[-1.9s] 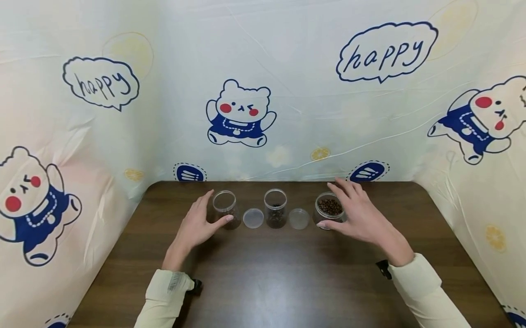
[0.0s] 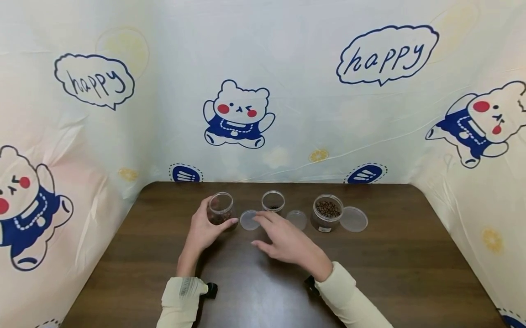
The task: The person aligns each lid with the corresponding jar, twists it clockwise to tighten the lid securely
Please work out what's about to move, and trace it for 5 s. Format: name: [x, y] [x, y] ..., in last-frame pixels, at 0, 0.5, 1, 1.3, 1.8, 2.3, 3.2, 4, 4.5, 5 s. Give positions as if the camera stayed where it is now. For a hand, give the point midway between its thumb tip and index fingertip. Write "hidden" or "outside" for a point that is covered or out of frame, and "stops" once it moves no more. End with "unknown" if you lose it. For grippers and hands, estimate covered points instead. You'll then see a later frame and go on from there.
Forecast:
small clear jar of coffee beans: [222, 210] [223, 210] [223, 210] [223, 211] [223, 210] [222, 210] [220, 209] [221, 209] [232, 214] [242, 225]
small translucent round lid: [249, 220] [249, 220] [249, 220] hidden hidden hidden hidden [240, 226] [256, 235] [276, 244]
left hand: [218, 208] [217, 207] [218, 208] [219, 209] [218, 208] [219, 208] [216, 209] [219, 208] [229, 213] [242, 226]
right hand: [244, 230] [229, 231] [228, 227] [228, 225] [232, 226] [233, 224] [232, 228] [230, 229] [247, 237] [265, 245]

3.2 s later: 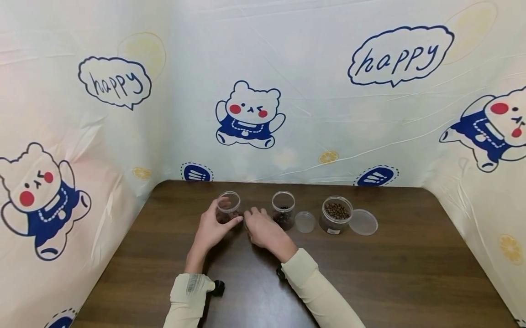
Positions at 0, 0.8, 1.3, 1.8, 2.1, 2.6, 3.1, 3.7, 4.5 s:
small clear jar of coffee beans: [229, 209] [231, 208] [242, 214] [252, 225] [261, 233] [276, 244] [284, 250] stops
small translucent round lid: hidden [249, 225] [265, 235] [284, 244] [291, 250] [306, 254] [305, 260] [307, 261] [311, 257]
left hand: [226, 208] [228, 207] [239, 213] [251, 225] [260, 233] [275, 243] [283, 251] stops
right hand: [241, 227] [240, 228] [256, 237] [274, 245] [281, 251] [295, 253] [296, 262] [298, 266] [305, 257]

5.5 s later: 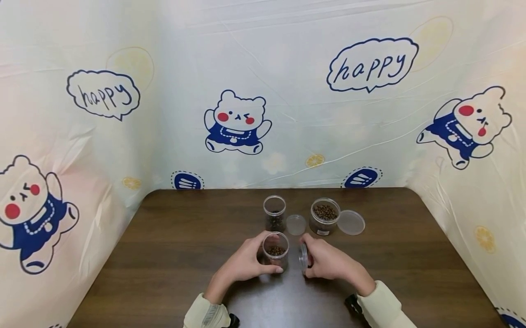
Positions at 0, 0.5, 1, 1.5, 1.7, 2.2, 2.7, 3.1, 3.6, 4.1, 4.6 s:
small translucent round lid: [303, 256] [301, 248] [298, 235] [285, 237] [281, 240] [277, 242] stops
right hand: [296, 258] [291, 249] [285, 238] [274, 241] [270, 242] stops

